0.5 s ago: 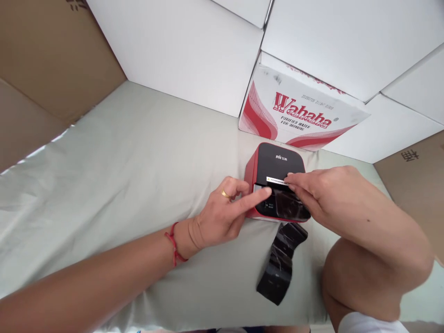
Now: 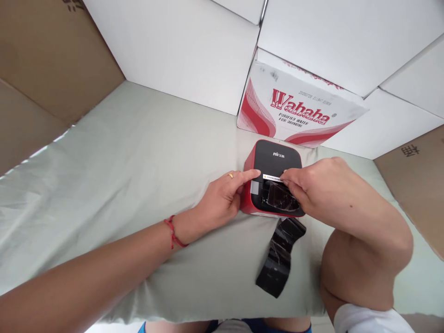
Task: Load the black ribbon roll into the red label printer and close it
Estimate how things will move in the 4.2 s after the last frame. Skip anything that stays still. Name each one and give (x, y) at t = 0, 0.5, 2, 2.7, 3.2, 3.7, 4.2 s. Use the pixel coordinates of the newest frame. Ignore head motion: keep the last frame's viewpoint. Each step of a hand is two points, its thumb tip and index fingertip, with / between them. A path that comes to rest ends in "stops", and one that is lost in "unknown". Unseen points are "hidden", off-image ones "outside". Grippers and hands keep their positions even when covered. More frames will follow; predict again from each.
black ribbon roll with white core: (279, 196) (279, 196) (279, 196) (276, 186) (275, 178) (335, 235) (315, 229)
left hand: (234, 191)/(258, 174) (235, 189)/(259, 174) (233, 187)/(259, 189) (236, 191)/(257, 187) (231, 192)/(250, 183) stops

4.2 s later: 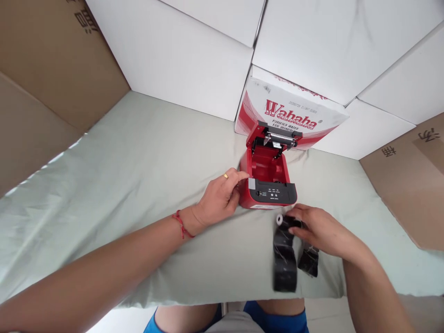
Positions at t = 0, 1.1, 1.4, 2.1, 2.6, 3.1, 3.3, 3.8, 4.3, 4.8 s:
red label printer with black lid: (268, 176) (259, 165) (261, 169) (265, 171) (266, 172) (268, 174) (270, 176) (270, 177) (266, 174) (264, 174)
black ribbon roll with white core: (287, 226) (267, 179) (266, 178) (271, 195) (273, 199) (272, 201) (272, 202) (270, 201) (267, 184) (271, 185)
left hand: (232, 190)/(249, 180) (237, 198)/(258, 178) (234, 204)/(270, 192) (238, 203)/(267, 198) (230, 190)/(253, 160) (240, 180)/(246, 162) (247, 178)/(250, 160) (252, 181)/(237, 136) (253, 185)/(246, 143) (251, 185)/(247, 145)
right hand: (292, 228)/(282, 222) (270, 179)/(267, 182) (266, 174)/(266, 183) (286, 170)/(277, 164) (282, 181)/(272, 179) (285, 207)/(275, 199) (284, 218)/(275, 205) (282, 217)/(275, 204) (287, 215)/(276, 209) (267, 176)/(265, 177)

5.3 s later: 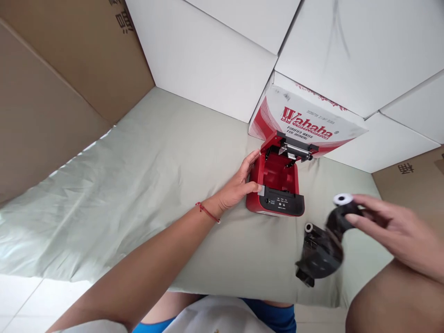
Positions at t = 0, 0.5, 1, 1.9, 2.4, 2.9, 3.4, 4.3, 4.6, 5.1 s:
black ribbon roll with white core: (313, 235) (314, 235) (347, 252) (278, 188) (275, 193) (281, 197) (287, 210) (279, 203) (278, 204) (281, 188)
black ribbon roll with white core: (343, 213) (290, 234) stops
left hand: (260, 187)/(260, 150) (261, 188)/(261, 151) (262, 187)/(263, 153) (261, 188)/(263, 154) (276, 197)/(268, 156) (280, 213)/(289, 193) (275, 224)/(286, 220) (262, 190)/(254, 152) (263, 190)/(255, 149) (262, 190)/(262, 157)
right hand: (346, 218)/(336, 206) (315, 229)/(311, 221) (356, 260)/(332, 240) (276, 180)/(265, 185) (295, 214)/(281, 200) (311, 149)/(307, 133) (300, 186)/(287, 191) (287, 219)/(280, 212) (286, 221)/(278, 213) (282, 179)/(276, 180)

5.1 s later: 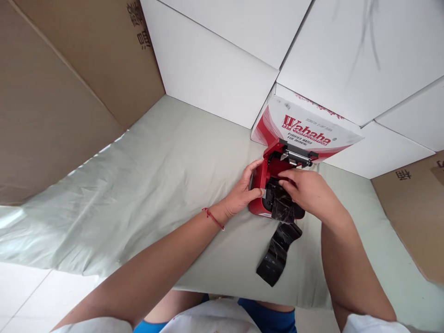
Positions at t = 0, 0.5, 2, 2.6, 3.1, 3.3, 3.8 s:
black ribbon roll with white core: (282, 191) (326, 204) (310, 238) stops
black ribbon roll with white core: (288, 233) (288, 233) (282, 193) (279, 198) (283, 200) (282, 200) (290, 230)
left hand: (264, 193)/(265, 161) (265, 192)/(265, 163) (264, 192)/(266, 163) (264, 189)/(267, 163) (283, 225)/(285, 183) (280, 222)/(282, 180) (268, 194)/(278, 187)
right hand: (283, 182)/(278, 183) (320, 200)/(314, 190) (282, 188)/(281, 192) (287, 201)/(275, 196) (316, 180)/(312, 165) (313, 156)/(310, 141) (305, 192)/(291, 191)

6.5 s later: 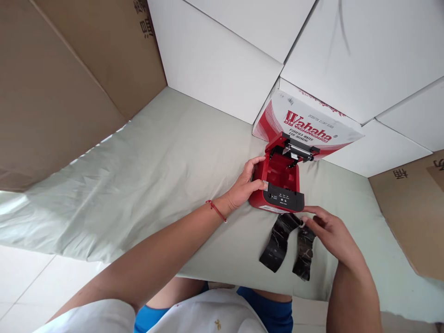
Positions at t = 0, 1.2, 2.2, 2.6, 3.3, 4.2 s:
black ribbon roll with white core: (308, 229) (283, 181) (278, 188) (278, 188) (281, 195) (278, 183)
left hand: (265, 185)/(265, 160) (265, 185)/(267, 159) (267, 185)/(267, 157) (268, 176)/(273, 162) (266, 188)/(271, 171) (266, 186)/(268, 156)
right hand: (303, 216)/(299, 211) (281, 178)/(276, 177) (299, 157)/(298, 141) (295, 188)/(284, 182) (293, 212)/(283, 202) (314, 185)/(298, 191)

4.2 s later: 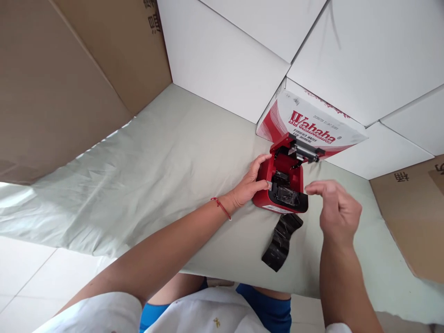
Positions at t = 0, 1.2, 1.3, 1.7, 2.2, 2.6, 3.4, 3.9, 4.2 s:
black ribbon roll with white core: (282, 183) (311, 230) stops
black ribbon roll with white core: (290, 224) (290, 224) (290, 224) (303, 194) (287, 185) (289, 194) (290, 206) (290, 199) (291, 199)
left hand: (269, 186)/(272, 156) (269, 185)/(271, 159) (269, 185)/(271, 159) (269, 184)/(272, 158) (268, 184)/(273, 158) (276, 207)/(290, 185) (273, 214)/(295, 206) (269, 198)/(281, 172) (268, 181)/(265, 153)
right hand: (319, 185)/(302, 191) (301, 212)/(296, 210) (298, 215)/(293, 211) (306, 196)/(295, 188) (283, 180)/(281, 184) (280, 181)/(272, 183) (302, 173)/(290, 177) (298, 185)/(285, 183) (302, 196)/(288, 189)

